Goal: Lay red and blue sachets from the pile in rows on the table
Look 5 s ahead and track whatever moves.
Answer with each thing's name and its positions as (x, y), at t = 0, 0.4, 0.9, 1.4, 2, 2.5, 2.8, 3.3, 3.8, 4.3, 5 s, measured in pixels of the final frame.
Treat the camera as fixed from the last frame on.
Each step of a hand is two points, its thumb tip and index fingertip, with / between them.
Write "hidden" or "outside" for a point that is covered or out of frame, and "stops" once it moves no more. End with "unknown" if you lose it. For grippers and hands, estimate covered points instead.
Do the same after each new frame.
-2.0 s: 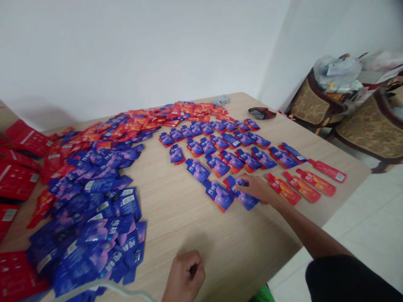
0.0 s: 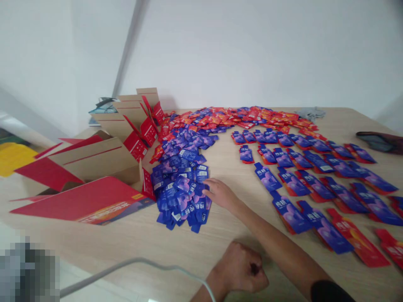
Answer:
blue sachet: (201, 175) (201, 174) (211, 165) (324, 196) (364, 236) (359, 233) stops
left hand: (260, 281)/(253, 279) (264, 285)/(261, 287) (260, 282)/(253, 279) (251, 268)/(249, 270) (252, 257)/(248, 263) (253, 254)/(249, 262) (252, 253)/(249, 262) (254, 253)/(249, 262) (254, 252)/(250, 262) (253, 254)/(249, 262) (253, 256)/(249, 263)
right hand: (204, 191)/(200, 184) (199, 180)/(203, 170) (207, 171)/(213, 161) (323, 202)/(308, 190) (395, 264)/(365, 244) (390, 257)/(362, 241) (390, 258)/(363, 241) (396, 256)/(369, 241) outside/(379, 248) (363, 240)/(359, 226) (356, 239)/(353, 227)

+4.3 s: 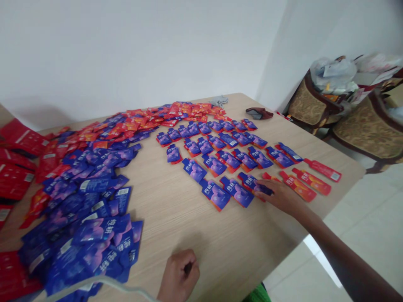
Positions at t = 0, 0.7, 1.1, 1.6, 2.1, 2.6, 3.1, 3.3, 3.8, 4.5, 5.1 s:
blue sachet: hidden hidden hidden hidden hidden hidden (133, 241) (133, 241) (138, 236) (153, 229) (284, 191)
left hand: (192, 262)/(189, 275) (193, 265)/(190, 276) (194, 266)/(191, 277) (194, 265)/(190, 277) (195, 267)/(191, 277) (195, 268)/(191, 277) (197, 280)/(192, 288) (203, 283)/(195, 291) (207, 285)/(196, 293) (204, 285)/(198, 291) (195, 270)/(190, 279)
right hand: (258, 192)/(255, 182) (255, 193)/(253, 184) (262, 206)/(255, 189) (263, 203)/(253, 193) (262, 203)/(253, 192) (265, 204)/(256, 191) (176, 251)/(166, 244) (138, 246)/(131, 238) (136, 255)/(133, 229) (155, 230)/(159, 214) (288, 201)/(297, 191)

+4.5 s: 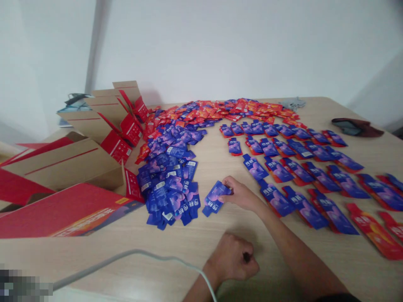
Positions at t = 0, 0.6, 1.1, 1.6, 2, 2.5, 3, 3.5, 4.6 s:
blue sachet: (216, 198) (396, 231) outside (382, 229) (378, 227) (374, 225) (376, 228) stops
blue sachet: hidden hidden hidden hidden hidden hidden (197, 199) (197, 199) (196, 179)
left hand: (251, 266)/(246, 267) (244, 250)/(240, 254) (243, 241)/(237, 249) (242, 238)/(236, 248) (241, 237)/(236, 247) (243, 238)/(239, 247) (246, 247)/(243, 252) (246, 259)/(244, 260) (242, 254)/(241, 255)
right hand: (220, 199)/(223, 188) outside outside (393, 239)/(402, 240) (388, 238)/(401, 241) (382, 237)/(391, 239) (346, 236)/(347, 233) (207, 199)/(202, 188) (197, 178)/(197, 176)

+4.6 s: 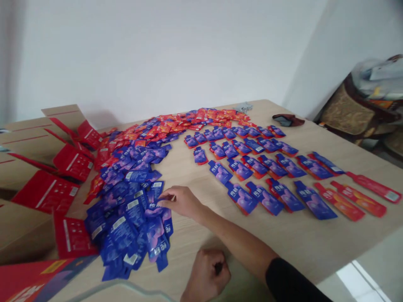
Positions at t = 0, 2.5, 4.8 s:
blue sachet: (156, 206) (339, 195) (341, 200)
left hand: (221, 273)/(218, 275) (220, 264)/(217, 271) (221, 265)/(219, 272)
right hand: (157, 205)/(158, 202) (339, 199)/(338, 196) (331, 197)/(338, 187)

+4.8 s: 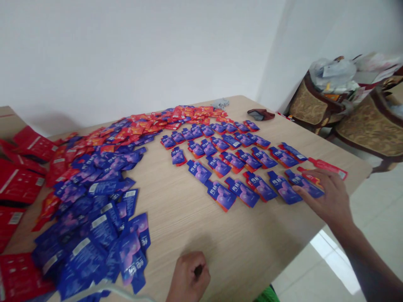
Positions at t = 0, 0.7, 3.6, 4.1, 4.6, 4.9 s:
blue sachet: (140, 229) (139, 235) (319, 178) (318, 178) (322, 181) (322, 181)
left hand: (203, 268)/(200, 277) (204, 282)/(199, 286) unknown
right hand: (295, 185)/(300, 175) (131, 259)/(138, 221) (331, 182)/(340, 182) (334, 180)/(344, 181) (275, 195)/(278, 189) (230, 228)/(228, 220)

